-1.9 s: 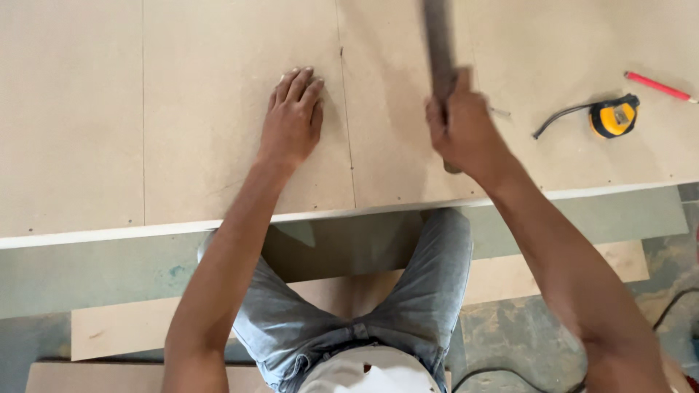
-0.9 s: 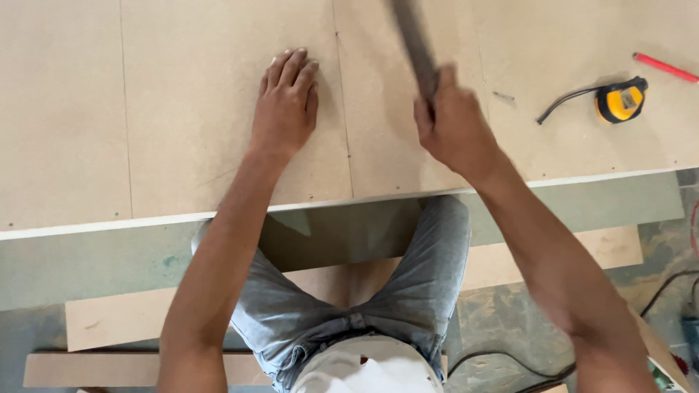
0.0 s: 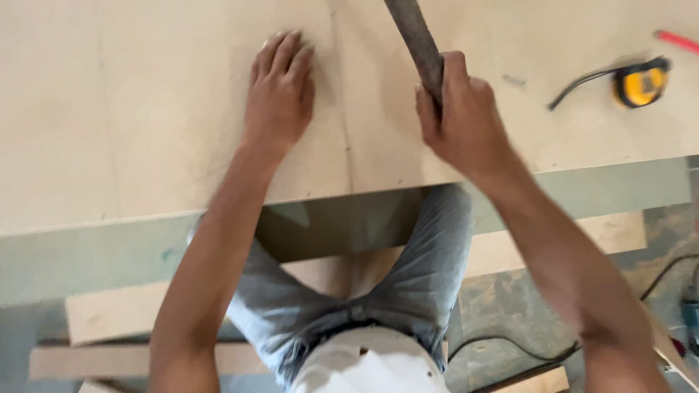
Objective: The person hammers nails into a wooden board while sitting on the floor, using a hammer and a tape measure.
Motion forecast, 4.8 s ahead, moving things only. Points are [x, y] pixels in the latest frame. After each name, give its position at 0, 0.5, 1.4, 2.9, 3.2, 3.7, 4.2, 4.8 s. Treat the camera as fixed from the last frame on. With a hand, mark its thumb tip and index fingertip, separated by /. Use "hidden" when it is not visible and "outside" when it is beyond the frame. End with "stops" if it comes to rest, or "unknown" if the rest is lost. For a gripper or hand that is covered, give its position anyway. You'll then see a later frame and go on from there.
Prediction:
ball-peen hammer with wooden handle: [417, 38] [441, 43] [399, 56] [402, 52] [401, 54] [447, 68] [417, 80] [417, 68]
small metal nail: [513, 80] [513, 80] hidden [315, 57] [316, 57] [322, 72] stops
left hand: [306, 75]/[308, 46] [300, 74]/[301, 48] [520, 73]/[522, 61] [323, 58]/[317, 58] [323, 59]/[317, 58] [326, 77]/[321, 72] stops
right hand: [422, 96]/[442, 80] [422, 91]/[443, 73] [377, 87]/[382, 89] [385, 74]/[389, 86] [385, 75]/[389, 87] [431, 112]/[432, 112] [436, 138]/[452, 130] [429, 133]/[450, 123]

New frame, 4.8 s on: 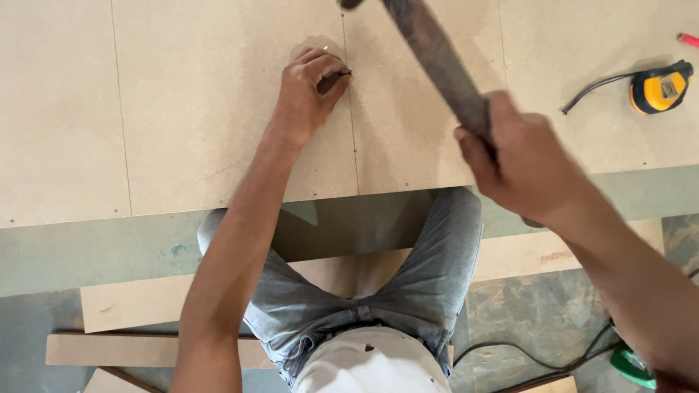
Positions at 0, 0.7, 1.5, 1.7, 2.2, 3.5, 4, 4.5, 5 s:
ball-peen hammer with wooden handle: [446, 71] [458, 71] [490, 61] [418, 102] [430, 68] [413, 94] [401, 86] [432, 86] [391, 98]
left hand: [348, 78]/[345, 72] [349, 79]/[345, 72] [346, 81]/[344, 75] [345, 78]/[346, 72] [338, 131]/[341, 111] stops
right hand: [454, 137]/[476, 127] [468, 141]/[495, 131] [477, 129]/[498, 124] [443, 154]/[464, 145] [453, 156]/[467, 149] [450, 166]/[463, 156] [452, 181]/[467, 161] [433, 184]/[467, 142] [422, 189]/[423, 144]

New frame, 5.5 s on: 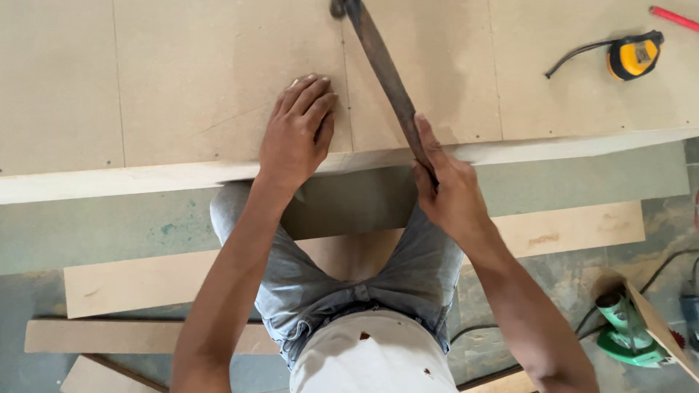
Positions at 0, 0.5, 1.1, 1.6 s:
ball-peen hammer with wooden handle: [387, 76] [405, 73] [442, 71] [410, 78]
right hand: [416, 164]/[426, 112] [424, 163]/[438, 110] [443, 160]/[471, 114] [417, 153]/[429, 108]

